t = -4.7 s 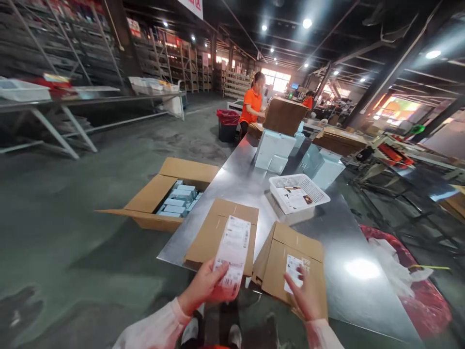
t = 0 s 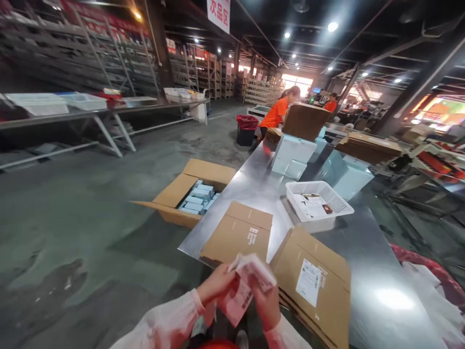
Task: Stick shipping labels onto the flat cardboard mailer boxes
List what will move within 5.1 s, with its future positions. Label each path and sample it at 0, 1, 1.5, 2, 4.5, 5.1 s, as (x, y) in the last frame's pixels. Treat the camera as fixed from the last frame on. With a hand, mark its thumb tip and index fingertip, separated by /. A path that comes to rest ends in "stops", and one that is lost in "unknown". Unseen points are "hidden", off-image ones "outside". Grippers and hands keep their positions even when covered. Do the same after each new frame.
strip of shipping labels: (243, 286) (227, 269) (222, 250) (217, 230) (222, 238) (227, 273)
flat cardboard mailer box: hidden hidden hidden hidden (283, 250) (298, 263)
right hand: (248, 282)/(254, 261) (241, 224)/(246, 220) (233, 266)/(236, 252) unknown

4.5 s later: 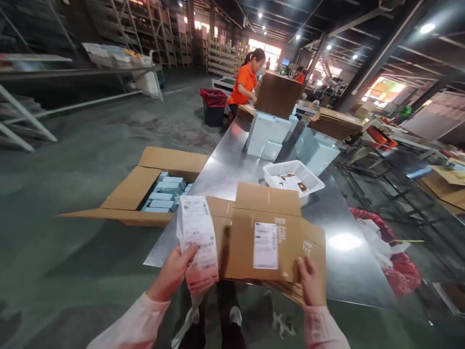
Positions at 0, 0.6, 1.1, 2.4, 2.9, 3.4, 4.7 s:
strip of shipping labels: (198, 244) (209, 284) (200, 267) hidden (210, 246) (191, 310) (184, 265)
flat cardboard mailer box: (267, 238) (285, 252) (285, 252) (285, 252) (285, 252) (285, 252) hidden
flat cardboard mailer box: hidden (217, 229) (217, 229) (217, 232) (224, 243) (220, 239) (303, 235)
left hand: (199, 243)/(202, 239) (212, 272)/(214, 271) (205, 262)/(207, 253) unknown
right hand: (298, 257)/(297, 251) (209, 287)/(211, 271) (205, 251)/(206, 252) (226, 230)/(234, 227) (252, 238)/(251, 235) (217, 281)/(218, 247) (292, 272)/(293, 258)

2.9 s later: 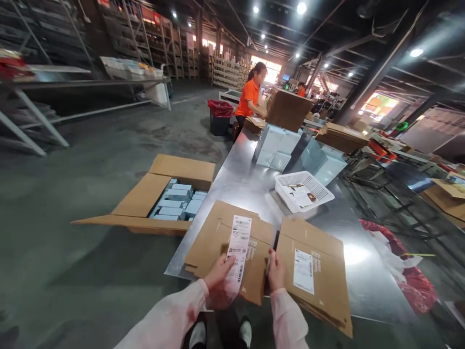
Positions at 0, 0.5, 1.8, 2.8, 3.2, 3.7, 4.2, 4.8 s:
strip of shipping labels: (235, 257) (223, 325) (214, 277) (216, 295) (187, 323) (216, 246) (230, 258) (213, 277)
flat cardboard mailer box: (243, 254) (236, 250) (322, 248) (314, 254) (314, 254) (314, 254) hidden hidden
flat cardboard mailer box: hidden hidden (233, 243) (233, 243) (233, 243) (234, 251) (264, 253) (308, 255)
left hand: (237, 255)/(239, 256) (205, 327)/(212, 326) (210, 290)/(215, 279) (220, 294)/(220, 284) outside/(187, 344) (215, 237)/(215, 238) (228, 271)/(230, 261) (216, 266)/(213, 275)
right hand: (275, 250)/(270, 247) (238, 295)/(237, 258) (320, 285)/(317, 272) (225, 269)/(228, 275) (225, 244)/(234, 230) (251, 277)/(250, 276) unknown

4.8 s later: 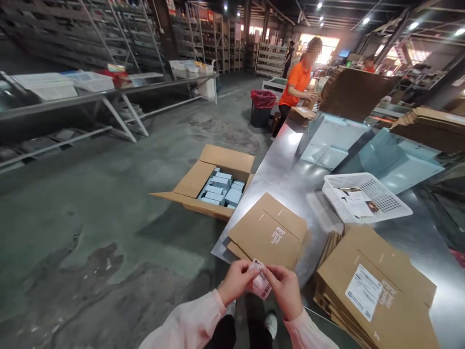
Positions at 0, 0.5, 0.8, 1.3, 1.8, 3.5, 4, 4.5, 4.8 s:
strip of shipping labels: (258, 279) (235, 268) (224, 275) (245, 232) (276, 275) hidden (256, 259) (233, 275) (244, 335)
flat cardboard mailer box: (267, 233) (267, 233) (267, 233) (273, 237) (375, 294) stops
flat cardboard mailer box: hidden hidden hidden hidden (269, 240) (271, 244) (286, 242) (267, 242) (266, 241)
left hand: (262, 269)/(256, 275) (226, 288)/(231, 286) (220, 281)/(225, 285) (250, 223)/(250, 225) (266, 281)/(267, 285) unknown
right hand: (262, 268)/(261, 268) (270, 221)/(276, 220) (239, 253)/(243, 234) (288, 264)/(290, 258) (324, 305)/(329, 284) (282, 273)/(289, 271) (311, 287)/(323, 273) (269, 289)/(276, 264) (270, 288)/(277, 265)

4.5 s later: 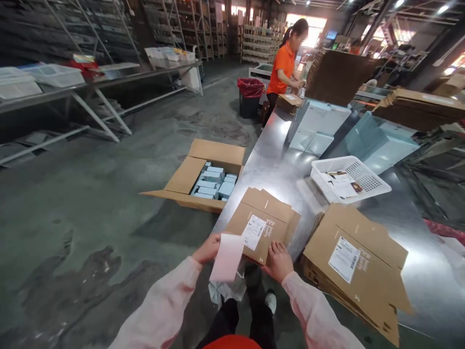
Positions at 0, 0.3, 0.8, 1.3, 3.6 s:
strip of shipping labels: (227, 259) (241, 309) (245, 308) (240, 277) (242, 225)
flat cardboard mailer box: (259, 228) (258, 227) (271, 208) (363, 259) hidden
flat cardboard mailer box: hidden hidden (257, 234) (257, 234) (345, 245)
left hand: (236, 246)/(238, 241) (242, 288)/(245, 290) (244, 281)/(247, 282) (247, 262)/(250, 264) (241, 226)/(245, 227)
right hand: (263, 269)/(269, 247) (263, 267)/(270, 247) (305, 241)/(296, 228) (284, 315)/(300, 269) (382, 282)/(394, 280)

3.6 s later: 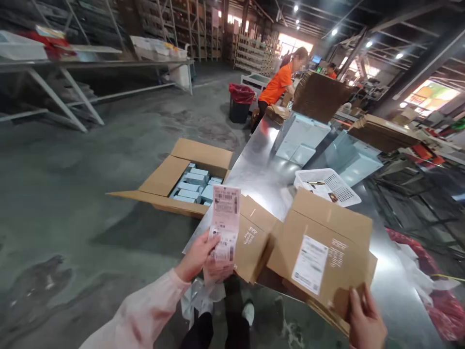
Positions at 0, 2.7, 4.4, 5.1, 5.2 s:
strip of shipping labels: (223, 233) (236, 263) (214, 244) (209, 245) (209, 238)
left hand: (222, 234)/(226, 234) (232, 266)/(233, 272) (217, 234)/(219, 232) (211, 240)/(213, 239) (211, 234)/(214, 234)
right hand: (351, 287)/(361, 284) (273, 295)/(283, 264) (254, 259)/(257, 254) (271, 263)/(276, 252) (254, 272)/(269, 246)

